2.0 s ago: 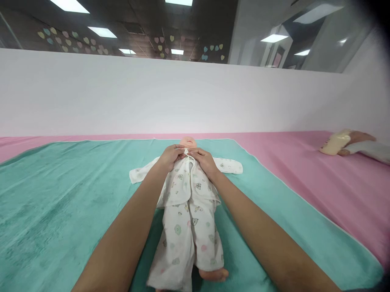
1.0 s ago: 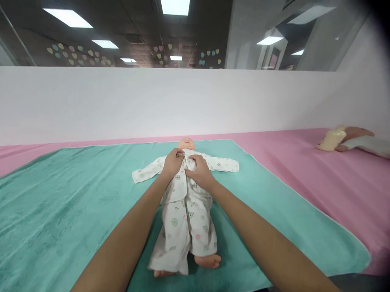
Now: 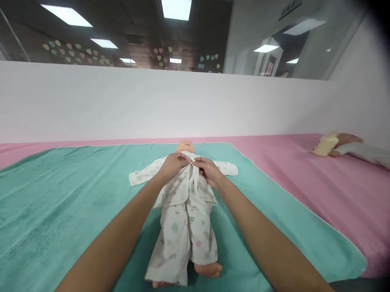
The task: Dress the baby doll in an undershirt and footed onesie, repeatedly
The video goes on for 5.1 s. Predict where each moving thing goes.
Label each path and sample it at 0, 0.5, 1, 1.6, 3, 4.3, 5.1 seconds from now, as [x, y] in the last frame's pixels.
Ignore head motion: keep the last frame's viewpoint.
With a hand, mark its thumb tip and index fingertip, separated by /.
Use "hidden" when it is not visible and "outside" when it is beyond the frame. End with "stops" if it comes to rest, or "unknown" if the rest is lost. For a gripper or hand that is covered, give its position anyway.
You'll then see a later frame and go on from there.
white printed baby shirt: [186, 178] [186, 179] [185, 179] [186, 180] [185, 168] stops
left hand: [191, 161]/[189, 163] [189, 161]/[187, 161] [189, 161]/[187, 161] [187, 163]/[187, 160] [181, 178]/[182, 180] [187, 176]/[188, 178] [189, 177]/[189, 180]
right hand: [193, 164]/[194, 164] [193, 162]/[193, 165] [190, 166]/[188, 169] [191, 163]/[191, 165] [184, 178]/[193, 180] [191, 177]/[191, 181] [188, 182]/[191, 180]

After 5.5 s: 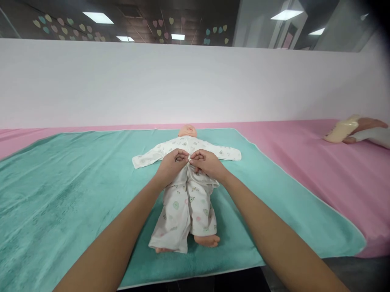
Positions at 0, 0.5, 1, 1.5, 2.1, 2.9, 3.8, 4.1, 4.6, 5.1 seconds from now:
white printed baby shirt: [188, 150] [189, 150] [188, 155] [192, 159] [186, 164] [186, 164] [186, 164] [186, 164] [188, 160] [188, 160]
white printed baby pants: [186, 208] [186, 208] [186, 208] [192, 211] [188, 207] [190, 207] [189, 210] [192, 218] stops
left hand: [188, 159]/[189, 156] [186, 159]/[187, 157] [191, 187]/[195, 181] [194, 202]/[194, 209] [173, 251]/[190, 235] [180, 257]/[196, 251] [172, 269]/[187, 250] [135, 184]/[137, 183] [139, 157]/[137, 158] [126, 164]/[125, 162]
right hand: [190, 162]/[192, 160] [191, 160]/[191, 161] [200, 179]/[203, 179] [202, 184]/[206, 191] [206, 249]/[206, 254] [205, 241]/[213, 233] [199, 245]/[204, 237] [232, 195]/[228, 192] [235, 150]/[240, 156] [242, 147]/[245, 150]

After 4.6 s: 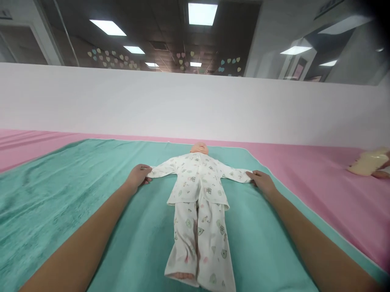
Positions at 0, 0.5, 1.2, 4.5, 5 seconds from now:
left hand: [153, 168]/[150, 168] [140, 173]/[139, 171] [149, 173]/[147, 167] unknown
right hand: [247, 172]/[252, 178] [254, 170]/[257, 172] [243, 177]/[245, 172] unknown

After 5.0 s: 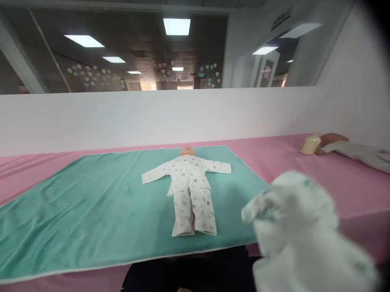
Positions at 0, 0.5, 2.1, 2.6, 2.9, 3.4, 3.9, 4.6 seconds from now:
white onesie with teal print: hidden [258, 201] [251, 194] stops

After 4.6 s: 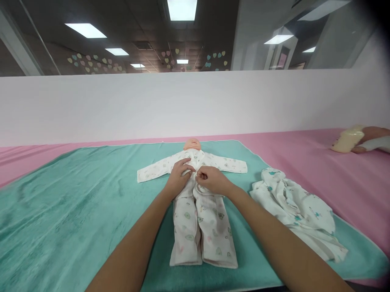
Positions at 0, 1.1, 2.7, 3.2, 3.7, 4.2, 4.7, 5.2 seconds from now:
baby doll in white bodysuit: [195, 180] [195, 180] hidden [199, 169] [198, 167] [201, 166] [200, 169] [188, 170]
white printed baby shirt: [193, 167] [194, 166] [171, 181] [174, 181] [171, 181] [222, 173] stops
left hand: [190, 173]/[195, 172] [184, 171]/[185, 170] [155, 168]/[158, 164] [165, 168]/[163, 159] [159, 170]/[159, 163] [193, 156]/[194, 151] [217, 165]/[213, 156] [205, 166]/[206, 159]
right hand: [200, 179]/[202, 182] [218, 162]/[219, 160] unknown

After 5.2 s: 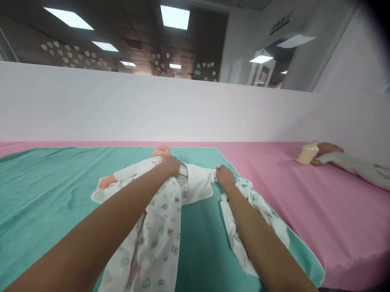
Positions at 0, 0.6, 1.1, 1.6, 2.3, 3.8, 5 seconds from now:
baby doll in white bodysuit: [158, 178] [152, 177] [146, 176] [155, 180] [161, 183] stops
white printed baby shirt: [195, 183] [186, 184] [186, 185] [188, 189] [177, 188] stops
white printed baby pants: [152, 234] [152, 234] [152, 234] [152, 234] [144, 228] [141, 238] [137, 264]
right hand: [219, 167]/[219, 170] [217, 169]/[218, 171] [216, 170]/[217, 173] [207, 169]/[208, 169] [165, 194]/[170, 169] [163, 201]/[164, 191] outside/[158, 230]

